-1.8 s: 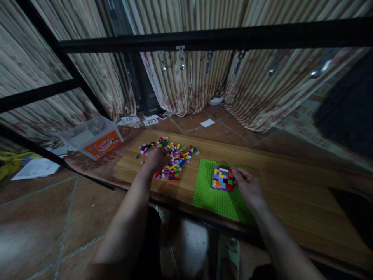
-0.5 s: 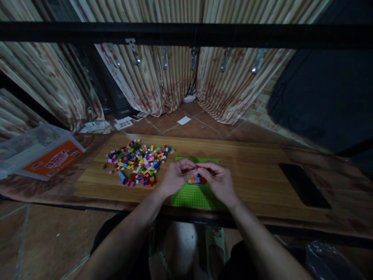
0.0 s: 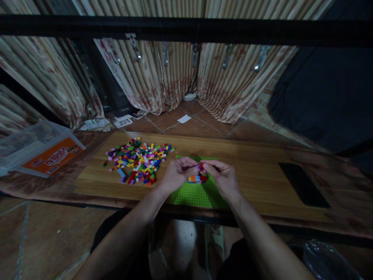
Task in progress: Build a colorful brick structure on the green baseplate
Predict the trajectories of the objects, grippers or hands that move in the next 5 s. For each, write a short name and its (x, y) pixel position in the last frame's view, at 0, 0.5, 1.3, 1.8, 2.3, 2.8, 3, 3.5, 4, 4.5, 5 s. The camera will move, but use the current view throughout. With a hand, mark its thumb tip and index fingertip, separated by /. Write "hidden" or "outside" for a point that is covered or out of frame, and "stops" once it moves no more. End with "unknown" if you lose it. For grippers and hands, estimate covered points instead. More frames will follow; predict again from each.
small purple brick: (198, 167) (191, 166) (191, 169) (191, 166) (191, 165) hidden hidden hidden hidden (190, 171) (190, 171)
small red brick: (202, 166) (211, 162) (211, 163) (208, 165) (204, 166) (198, 172) (194, 172) (193, 176) (195, 173) stops
left hand: (202, 170)/(200, 167) (194, 170)/(194, 166) (190, 173)/(193, 167) (192, 167)/(190, 164) (193, 168)/(191, 164) (189, 163)/(188, 166) (191, 166)/(193, 174) (195, 172)/(195, 174) (191, 170)/(192, 173) (186, 169)/(187, 170) (188, 170)/(189, 172)
right hand: (204, 165)/(202, 162) (213, 163)/(211, 159) (213, 163)/(212, 159) (209, 165)/(208, 162) (204, 171)/(202, 166) (199, 175)/(195, 167) (195, 177)/(192, 167) (193, 181)/(189, 169) (198, 176)/(194, 174) (197, 172)/(195, 173) (198, 173)/(193, 173)

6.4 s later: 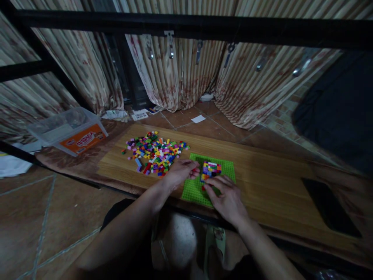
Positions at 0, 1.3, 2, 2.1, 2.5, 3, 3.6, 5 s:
small red brick: (203, 188) (216, 171) (209, 176) (210, 176) (209, 176) (217, 168) (210, 169) (219, 167)
left hand: (200, 164)/(201, 168) (201, 175)/(204, 175) stops
right hand: (207, 186)/(204, 185) (219, 173)/(214, 169) (210, 175)/(208, 171) (209, 176)/(208, 171) (211, 176)/(209, 173) (219, 171)/(219, 169) (215, 171)/(212, 169) (215, 170)/(216, 164)

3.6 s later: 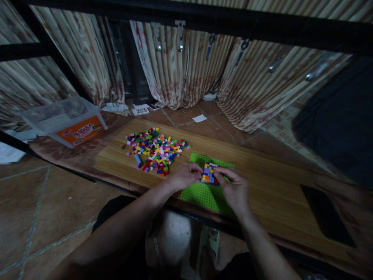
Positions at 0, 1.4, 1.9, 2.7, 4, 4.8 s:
small red brick: (212, 170) (220, 168) (220, 169) (219, 167) hidden hidden
left hand: (202, 176)/(204, 176) (201, 176)/(204, 176) (202, 176)/(204, 177) (200, 174)/(203, 173) (211, 169)/(213, 165) (213, 168)/(205, 158)
right hand: (216, 173)/(213, 170) (216, 171)/(218, 165) (211, 169)/(215, 162) (214, 167)/(216, 160) (221, 176)/(216, 174) (217, 174)/(216, 170)

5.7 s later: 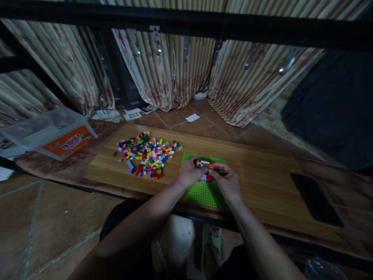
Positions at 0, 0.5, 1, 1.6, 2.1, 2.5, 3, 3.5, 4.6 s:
long red brick: hidden hidden hidden hidden (186, 161) (201, 168) (202, 168) (202, 168) (195, 170)
small pink-purple brick: hidden hidden hidden hidden (188, 169) (209, 173) (208, 173) (216, 173) (211, 170)
right hand: (210, 168)/(212, 165) (216, 165)/(216, 164) (209, 169)/(208, 168) (218, 166)/(215, 166) (205, 172)/(204, 165) (205, 173)/(202, 169) (205, 177)/(203, 170) (216, 169)/(215, 170) (213, 172)/(209, 171)

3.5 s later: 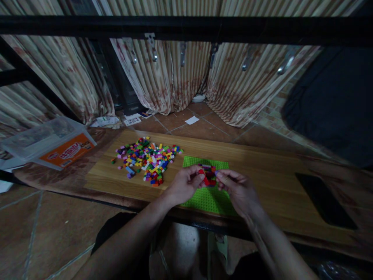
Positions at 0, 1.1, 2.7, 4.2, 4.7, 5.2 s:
long red brick: (202, 173) (195, 175) (194, 173) (209, 176) stops
left hand: (206, 175)/(205, 179) (194, 171)/(194, 176) (196, 173)/(195, 177) (201, 174)/(197, 167) (203, 173)/(200, 169) (204, 174)/(199, 170)

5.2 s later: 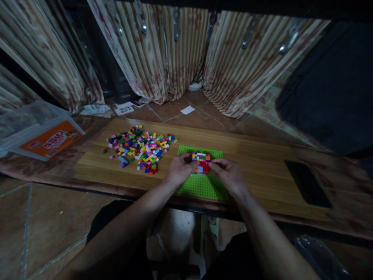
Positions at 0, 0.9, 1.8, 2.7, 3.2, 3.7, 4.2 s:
long white brick: hidden hidden hidden (151, 148) (200, 167) (213, 161) (205, 167)
left hand: (198, 162)/(194, 159) (176, 150)/(177, 150) (134, 167)/(140, 164) (157, 149)/(156, 141) (200, 170)/(210, 164) (190, 159)/(193, 151) (198, 162)/(195, 152)
right hand: (208, 163)/(209, 164) (221, 155)/(221, 163) (167, 184)/(163, 185) (180, 175)/(174, 176) (204, 168)/(203, 162) (216, 164)/(215, 164) (209, 168)/(208, 168)

